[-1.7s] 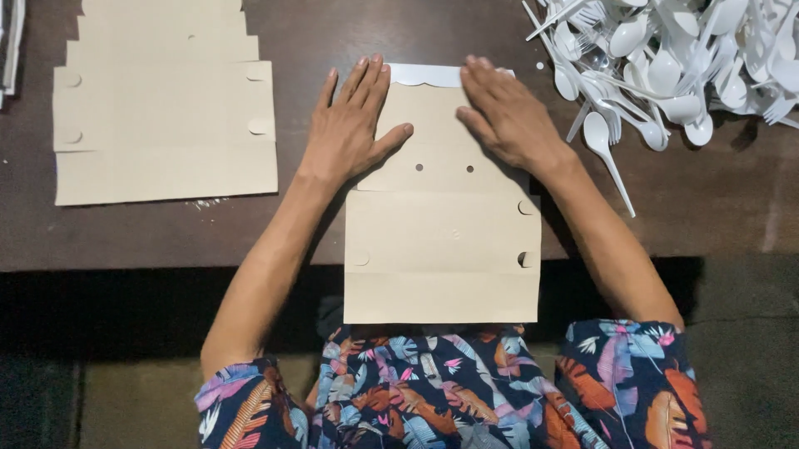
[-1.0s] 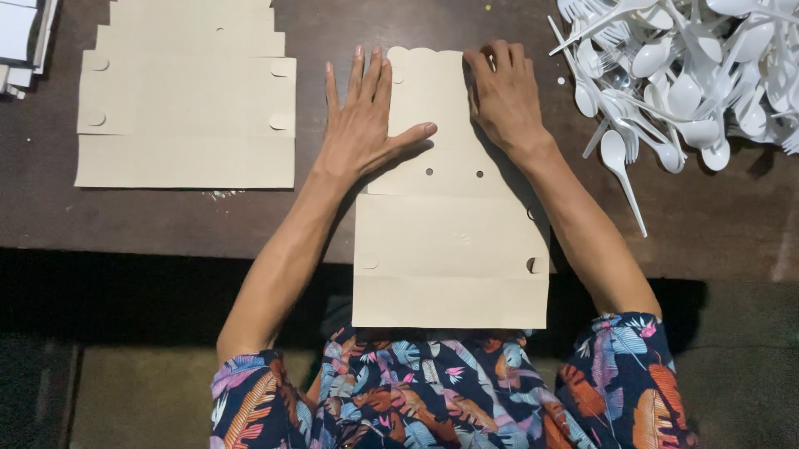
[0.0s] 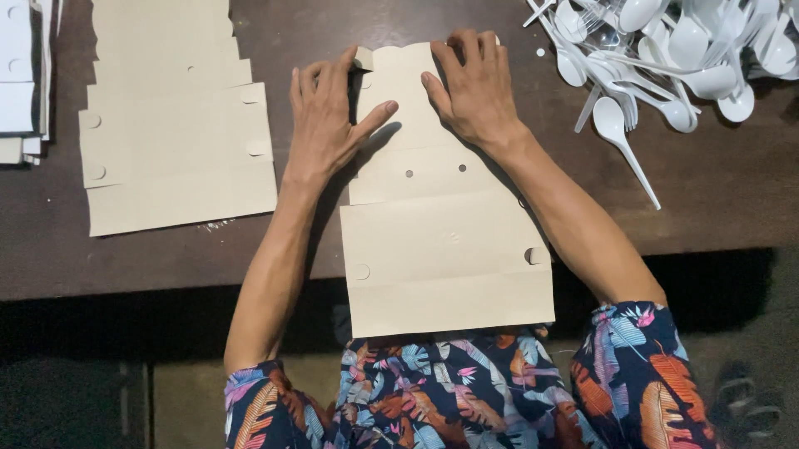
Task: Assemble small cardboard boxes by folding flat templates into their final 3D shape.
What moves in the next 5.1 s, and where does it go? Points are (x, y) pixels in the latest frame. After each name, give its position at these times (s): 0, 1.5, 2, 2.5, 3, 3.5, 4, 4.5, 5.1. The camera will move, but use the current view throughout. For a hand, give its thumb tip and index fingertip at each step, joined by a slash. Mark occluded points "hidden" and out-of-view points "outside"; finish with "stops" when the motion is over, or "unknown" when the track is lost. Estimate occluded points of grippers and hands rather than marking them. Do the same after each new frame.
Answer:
left hand: (393, 106)/(356, 49) (391, 110)/(377, 64) (413, 147)/(373, 56) (380, 51)/(340, 20) (391, 156)/(346, 71) (384, 71)/(334, 21) (391, 151)/(345, 80) (388, 177)/(354, 150) (368, 136)/(380, 148)
right hand: (426, 75)/(437, 52) (411, 89)/(400, 55) (394, 104)/(378, 65) (394, 102)/(380, 64) (395, 102)/(380, 60) (396, 101)/(382, 61) (395, 104)/(380, 63) (396, 90)/(387, 51) (396, 88)/(388, 49)

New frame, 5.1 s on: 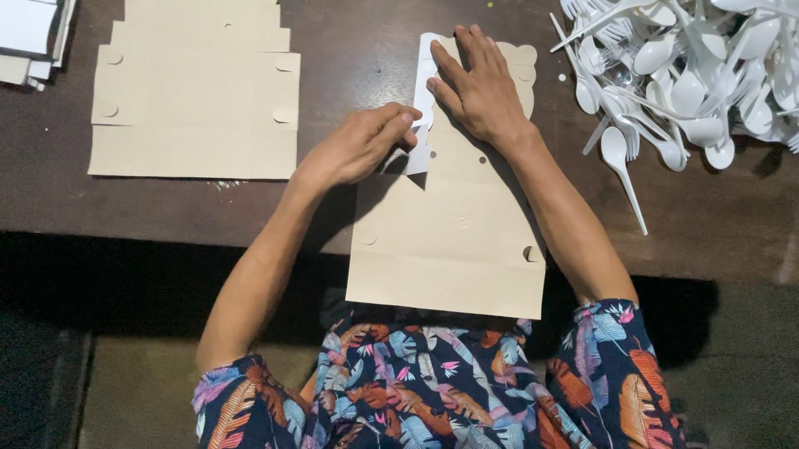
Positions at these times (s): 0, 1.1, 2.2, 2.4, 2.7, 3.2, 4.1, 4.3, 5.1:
beige cardboard box template: (456, 175) (468, 164) (466, 166) (465, 149) (459, 131) (465, 110) stops
left hand: (413, 117)/(414, 133) (422, 144)/(419, 91) (397, 190)/(369, 129) (379, 257)/(347, 199) (374, 264)/(356, 193) (381, 181)/(342, 137) (456, 221)/(447, 158) (443, 211)/(439, 159) (425, 193)/(401, 127)
right hand: (432, 83)/(431, 45) (431, 140)/(427, 86) (433, 141)/(429, 88) (434, 124)/(432, 73) (425, 104)/(419, 61) (429, 81)/(424, 41) (451, 155)/(449, 105) (429, 195)/(432, 131) (432, 210)/(434, 128)

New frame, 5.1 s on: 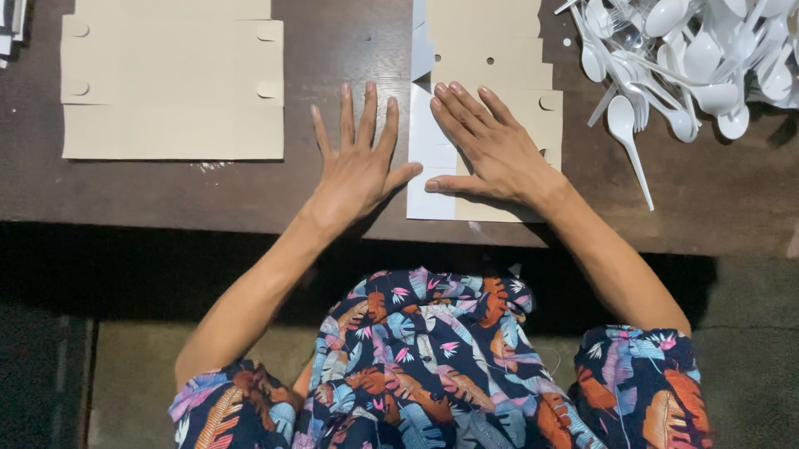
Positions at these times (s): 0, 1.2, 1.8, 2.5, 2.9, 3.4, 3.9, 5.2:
beige cardboard box template: (469, 82) (473, 85) (477, 149) (465, 160) (462, 158) (457, 161) stops
left hand: (423, 170)/(395, 99) (421, 213)/(388, 125) (519, 108)/(501, 71) (521, 72)/(483, 5) (484, 64)/(488, 5) (477, 67)/(481, 16) (480, 65)/(481, 15) (484, 98)/(485, 15)
right hand: (429, 188)/(431, 100) (432, 190)/(433, 100) (516, 51)/(502, 33) outside outside outside (493, 75)/(511, 24) (500, 125)/(507, 92)

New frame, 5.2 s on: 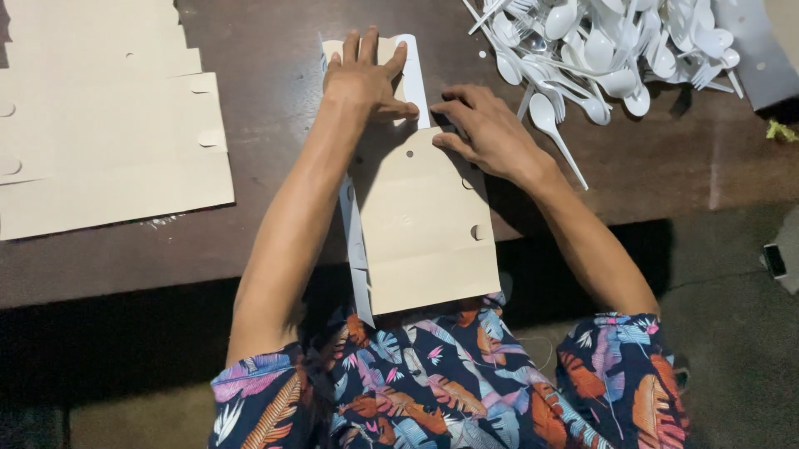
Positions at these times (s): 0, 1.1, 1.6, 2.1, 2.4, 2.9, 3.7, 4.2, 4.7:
beige cardboard box template: (402, 178) (412, 158) (399, 155) (400, 155) (400, 152) (394, 156) (391, 140) (390, 143) (384, 131)
left hand: (417, 116)/(403, 42) (449, 127)/(458, 116) (424, 147)/(424, 116) (414, 183)/(422, 138) (416, 184)/(426, 136) (429, 193)/(418, 145) (426, 168)/(414, 106) (430, 199)/(432, 134) (428, 209)/(423, 125)
right hand: (435, 139)/(437, 108) (468, 193)/(490, 152) (454, 187)/(477, 141) (443, 189)/(465, 150) (442, 158)/(459, 142) (453, 161)/(449, 145) (471, 203)/(466, 188) (429, 223)/(436, 188) (434, 123)/(443, 103)

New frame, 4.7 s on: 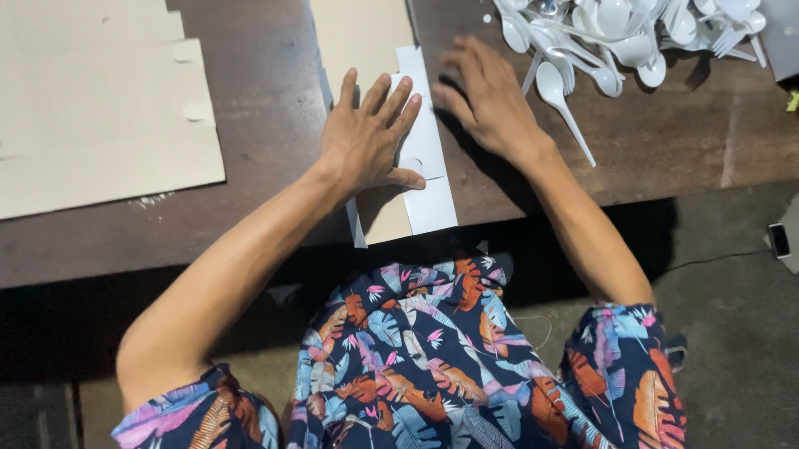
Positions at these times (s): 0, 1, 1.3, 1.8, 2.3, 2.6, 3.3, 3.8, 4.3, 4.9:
left hand: (427, 186)/(422, 96) (424, 189)/(418, 91) (422, 195)/(418, 92) (424, 193)/(417, 90) (422, 196)/(416, 91) (422, 196)/(417, 91) (422, 194)/(416, 91) (439, 125)/(436, 56) (319, 173)/(327, 156) (441, 259)/(419, 258)
right hand: (434, 93)/(444, 71) (450, 213)/(459, 156) (447, 131)/(462, 69) (417, 68)/(441, 12) (445, 208)/(449, 150) (449, 218)/(448, 149) (437, 171)/(451, 105) (437, 164)/(456, 101) (454, 128)/(460, 95) (460, 139)/(467, 109)

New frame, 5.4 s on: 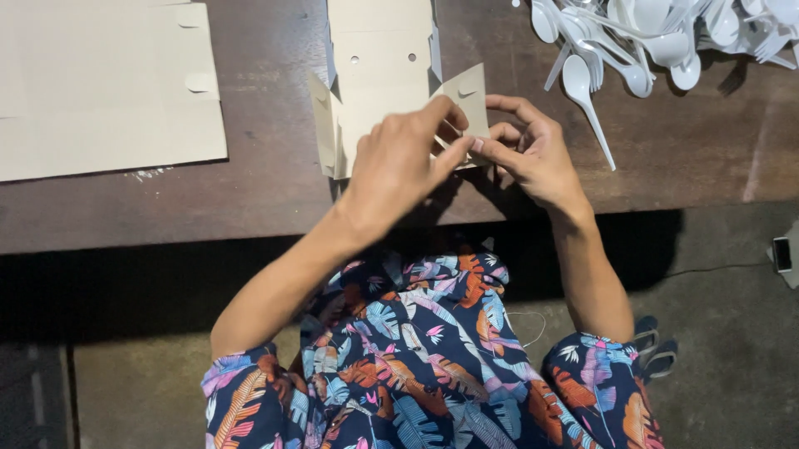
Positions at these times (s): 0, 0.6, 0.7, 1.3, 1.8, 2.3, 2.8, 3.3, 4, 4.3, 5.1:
beige cardboard box template: (386, 80) (386, 75) (386, 75) (383, 71) (384, 75) (379, 75) (373, 76) (363, 73) (379, 49) (395, 41) (416, 34)
left hand: (469, 147)/(460, 131) (474, 134)/(463, 137) (475, 134)/(464, 138) (480, 131)/(463, 126) (478, 129)/(459, 119) (413, 123)/(417, 114) (320, 150)/(322, 156) (325, 147)/(334, 156) (341, 99)/(342, 115) (367, 100)/(338, 87) outside
right hand: (475, 146)/(484, 99) (471, 136)/(483, 109) (470, 135)/(485, 109) (490, 136)/(487, 121) (479, 136)/(473, 119) (487, 114)/(498, 96) (333, 141)/(328, 97) (346, 139)/(340, 89) (354, 107)/(348, 65) (360, 109)/(346, 71) outside/(488, 3)

